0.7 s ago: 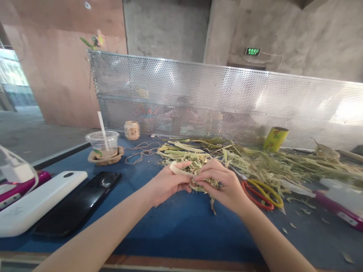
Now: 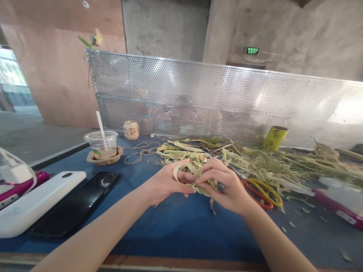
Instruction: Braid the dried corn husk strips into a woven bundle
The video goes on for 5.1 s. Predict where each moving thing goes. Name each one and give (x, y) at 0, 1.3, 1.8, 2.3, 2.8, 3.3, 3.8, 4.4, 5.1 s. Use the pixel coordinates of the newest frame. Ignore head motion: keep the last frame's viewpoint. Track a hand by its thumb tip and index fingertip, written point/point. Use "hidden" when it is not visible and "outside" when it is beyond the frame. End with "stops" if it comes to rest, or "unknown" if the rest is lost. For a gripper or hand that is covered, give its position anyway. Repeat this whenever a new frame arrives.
pale green corn husk strip: (188, 180) (201, 175) (205, 172) (206, 168) (196, 177) (197, 176) (191, 171) (192, 178) (195, 190)
left hand: (198, 191)/(191, 159) (195, 181)/(162, 147) (197, 181)/(171, 143) (197, 181)/(180, 144) (196, 197)/(193, 158) (192, 173)/(187, 152) (189, 165)/(183, 149) (197, 178)/(181, 149) (201, 181)/(186, 151)
right hand: (202, 182)/(199, 186) (190, 185)/(192, 180) (199, 172)/(198, 169) (201, 168)/(201, 166) (196, 174)/(196, 174) (192, 179)/(198, 180) (197, 177)/(196, 163) (197, 175)/(197, 173) (193, 177)/(196, 181)

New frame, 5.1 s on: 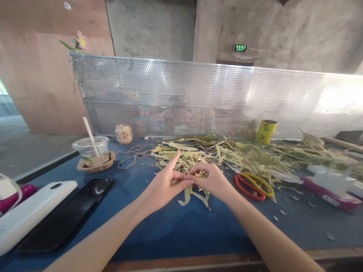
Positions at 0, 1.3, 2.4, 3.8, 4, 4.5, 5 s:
pale green corn husk strip: (188, 189) (186, 178) (187, 180) (192, 172) (188, 181) (187, 177) (187, 175)
left hand: (193, 180)/(178, 151) (192, 179)/(170, 152) (184, 179)/(162, 141) (187, 177)/(170, 141) (182, 171)/(165, 135) (177, 166)/(166, 141) (189, 177)/(177, 143)
right hand: (186, 176)/(190, 180) (190, 169)/(190, 167) (184, 186)/(185, 181) (188, 169)/(192, 172) (186, 173)/(189, 177) (188, 170)/(194, 178) (184, 175)/(188, 174)

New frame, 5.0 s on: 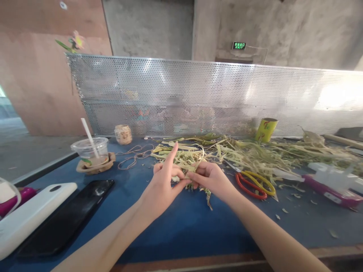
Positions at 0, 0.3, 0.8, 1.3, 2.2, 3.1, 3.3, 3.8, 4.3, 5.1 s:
pale green corn husk strip: (187, 175) (189, 178) (190, 176) (188, 169) (186, 175) (187, 168) (186, 166) (192, 172) (186, 177) (189, 173)
left hand: (189, 177)/(176, 142) (192, 183)/(170, 150) (192, 183)/(172, 149) (186, 171)/(163, 144) (181, 161)/(157, 138) (190, 173)/(161, 140) (188, 169)/(156, 141) (190, 173)/(167, 143) (190, 173)/(165, 141) (181, 163)/(160, 145)
right hand: (185, 175)/(188, 173) (187, 173)/(190, 173) (191, 168)/(194, 172) (193, 164)/(190, 172) (186, 171)/(189, 175) (190, 172)/(193, 164) (191, 171)/(193, 164) (191, 167)/(193, 171) (184, 183)/(188, 178) (186, 179)/(188, 177)

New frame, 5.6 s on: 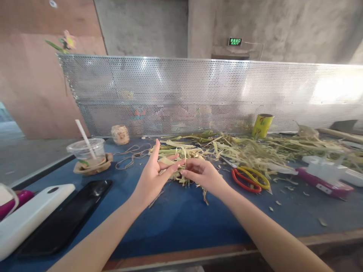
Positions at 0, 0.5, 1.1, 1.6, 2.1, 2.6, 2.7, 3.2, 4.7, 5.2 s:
pale green corn husk strip: (184, 162) (186, 168) (187, 170) (184, 171) (182, 169) (183, 166) (183, 167) (184, 172) (185, 164) (181, 165)
left hand: (179, 162)/(157, 140) (181, 164)/(160, 141) (183, 173)/(163, 141) (185, 181)/(170, 149) (185, 174)/(157, 140) (186, 172)/(162, 145) (186, 172)/(164, 146) (183, 172)/(170, 154) (185, 174)/(164, 141) (176, 164)/(158, 142)
right hand: (181, 171)/(179, 169) (181, 170)/(182, 176) (184, 167)/(187, 171) (187, 164)/(188, 172) (184, 169)/(180, 164) (183, 166)/(186, 168) (183, 165)/(186, 168) (188, 164)/(192, 160) (185, 162)/(191, 172) (183, 174)/(183, 173)

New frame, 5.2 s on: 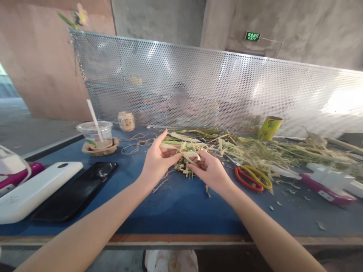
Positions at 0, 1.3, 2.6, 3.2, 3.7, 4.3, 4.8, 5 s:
pale green corn husk strip: (188, 155) (190, 160) (192, 163) (190, 160) (188, 165) stops
left hand: (185, 153)/(167, 131) (191, 163)/(180, 139) (192, 163)/(181, 145) (192, 165)/(175, 144) (192, 162)/(174, 144) (192, 162)/(179, 147) (192, 166)/(185, 148) (193, 170)/(185, 147)
right hand: (190, 164)/(190, 163) (192, 165)/(190, 167) (195, 154)/(198, 156) (197, 161)/(196, 161) (193, 167)/(195, 169) (194, 166)/(195, 159) (195, 165)/(189, 158) (193, 165)/(190, 156)

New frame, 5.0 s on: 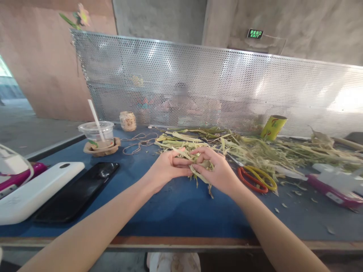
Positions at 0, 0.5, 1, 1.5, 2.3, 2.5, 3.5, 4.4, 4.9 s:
pale green corn husk strip: (192, 165) (194, 167) (195, 159) (197, 159) (199, 158) (199, 161) (195, 161) (195, 158) (190, 154)
left hand: (195, 171)/(187, 147) (197, 171)/(199, 156) (190, 163)/(193, 157) (190, 162)/(170, 139) (183, 173)/(172, 146) (191, 172)/(175, 140) (192, 155)/(166, 137) (199, 166)/(177, 145) (192, 158)/(169, 137)
right hand: (195, 166)/(192, 157) (196, 167)/(188, 158) (189, 171)/(200, 139) (190, 169)/(191, 156) (203, 152)/(208, 148) (196, 159)/(201, 155) (197, 155)/(195, 159) (201, 152)/(203, 157) (197, 161)/(202, 160)

